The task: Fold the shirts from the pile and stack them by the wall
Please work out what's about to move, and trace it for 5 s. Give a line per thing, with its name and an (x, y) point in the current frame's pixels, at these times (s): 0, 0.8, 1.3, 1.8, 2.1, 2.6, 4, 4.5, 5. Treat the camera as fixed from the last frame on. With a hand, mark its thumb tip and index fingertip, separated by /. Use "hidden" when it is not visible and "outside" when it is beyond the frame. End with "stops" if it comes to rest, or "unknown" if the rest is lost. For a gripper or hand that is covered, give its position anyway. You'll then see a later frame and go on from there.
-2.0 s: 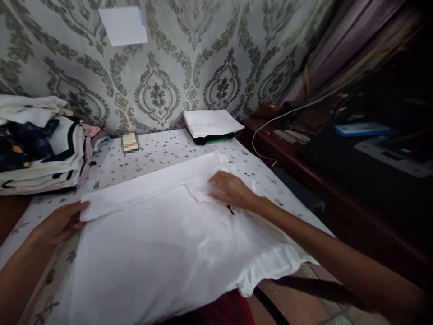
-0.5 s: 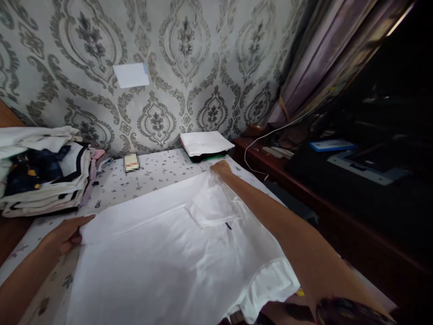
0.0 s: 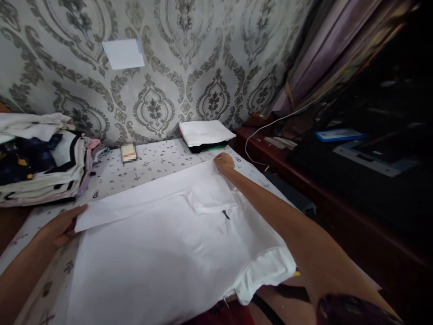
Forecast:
white t-shirt: (176, 239) (174, 245) (170, 242) (172, 251) (172, 250) (172, 246) (185, 242) (181, 236) (167, 214)
right hand: (218, 159)/(217, 158) (211, 210)/(205, 212) (222, 196)/(218, 197) (222, 215)/(217, 203) (230, 208)/(219, 199) (243, 198)/(232, 193) unknown

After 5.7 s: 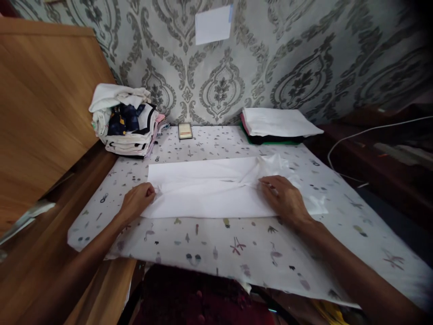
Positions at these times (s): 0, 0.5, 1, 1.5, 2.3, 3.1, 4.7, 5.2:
white t-shirt: (220, 190) (219, 189) (214, 192) (209, 185) (219, 188) (225, 189) (228, 191) (231, 189)
left hand: (152, 195)/(152, 196) (153, 179)/(152, 177) (152, 181)/(148, 181) (253, 189)/(258, 186) (256, 175)/(257, 179) (260, 164)/(266, 162) unknown
right hand: (263, 185)/(258, 183) (267, 186)/(263, 181) (277, 182)/(271, 178) (310, 198)/(300, 193) (308, 199)/(297, 196) (344, 201)/(325, 202) (325, 204)/(327, 209) (317, 201)/(324, 208)

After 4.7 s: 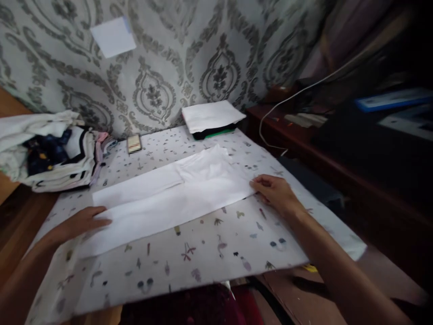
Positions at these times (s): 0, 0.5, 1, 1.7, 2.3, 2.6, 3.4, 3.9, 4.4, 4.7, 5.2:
white t-shirt: (175, 197) (171, 196) (170, 199) (163, 204) (168, 202) (166, 199) (156, 200) (149, 201) (150, 201) (148, 201) (156, 200)
right hand: (248, 183)/(252, 187) (241, 183)/(250, 187) (241, 183)/(251, 186) (251, 183)/(254, 186) (253, 181)/(254, 179) (182, 212)/(178, 205) (151, 229)/(147, 227) (106, 249)/(104, 246) (97, 248)/(95, 240) (89, 256)/(92, 239) (87, 259)/(88, 248)

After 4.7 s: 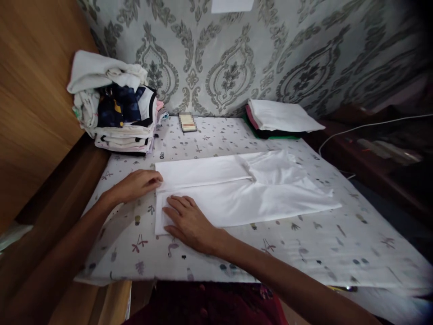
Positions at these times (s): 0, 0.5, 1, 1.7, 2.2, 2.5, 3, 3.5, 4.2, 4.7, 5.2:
white t-shirt: (237, 190) (234, 190) (241, 187) (266, 191) (269, 191) (271, 191) (264, 188) (264, 189) (272, 188) stops
left hand: (159, 182)/(161, 184) (160, 168)/(157, 166) (178, 152)/(176, 142) (251, 160)/(243, 158) (251, 158)/(244, 154) (244, 167)/(245, 164) (226, 169)/(230, 162) (209, 158)/(208, 159) (235, 220)/(233, 223) (217, 232)/(228, 224) (213, 239)/(218, 230)
right hand: (165, 227)/(163, 211) (162, 230)/(160, 219) (191, 209)/(180, 197) (273, 224)/(261, 197) (278, 218)/(263, 201) (281, 211)/(268, 203) (233, 169)/(232, 160) (229, 174)/(230, 165) stops

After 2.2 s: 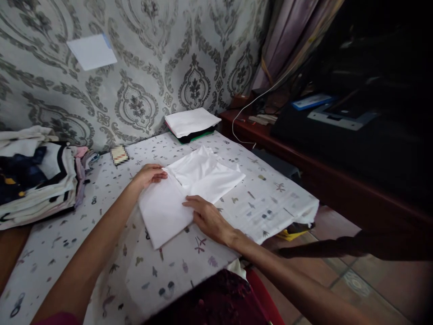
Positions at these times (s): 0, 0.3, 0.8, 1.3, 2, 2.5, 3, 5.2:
white t-shirt: (188, 191) (187, 192) (190, 190) (190, 190) (187, 189) (189, 188) (189, 190) (155, 216)
left hand: (168, 171)/(164, 168) (163, 180)/(165, 177) (154, 188)/(158, 180) (137, 184)/(136, 185) (155, 237)/(159, 239) (150, 256)/(164, 239) (144, 266)/(156, 251) (99, 211)/(91, 213)
right hand: (196, 213)/(182, 204) (192, 208)/(185, 204) (156, 186)/(157, 177) (156, 192)/(158, 181) (156, 193)/(157, 183) (156, 193)/(157, 183) (156, 193)/(157, 183) (125, 289)/(116, 280)

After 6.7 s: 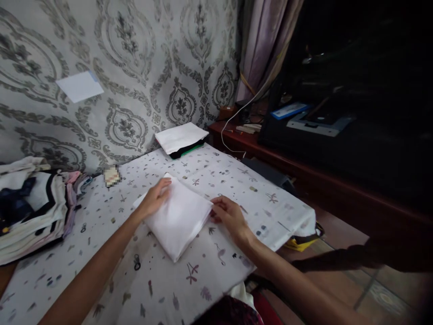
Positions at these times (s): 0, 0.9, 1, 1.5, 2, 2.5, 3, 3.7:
white t-shirt: (176, 217) (174, 217) (173, 217) (171, 216) (170, 216) (169, 220) (175, 216) (164, 219)
left hand: (171, 190)/(172, 181) (143, 198)/(138, 200) (143, 197)/(138, 200) (144, 219)/(148, 214) (172, 271)/(177, 260) (162, 266)/(163, 265) (168, 233)/(172, 242) (122, 230)/(128, 228)
right hand: (211, 206)/(211, 204) (162, 188)/(160, 187) (162, 189)/(160, 187) (162, 189)/(161, 188) (163, 189)/(161, 189) (164, 187)/(160, 185) (160, 189)/(152, 184) (176, 195)/(174, 192)

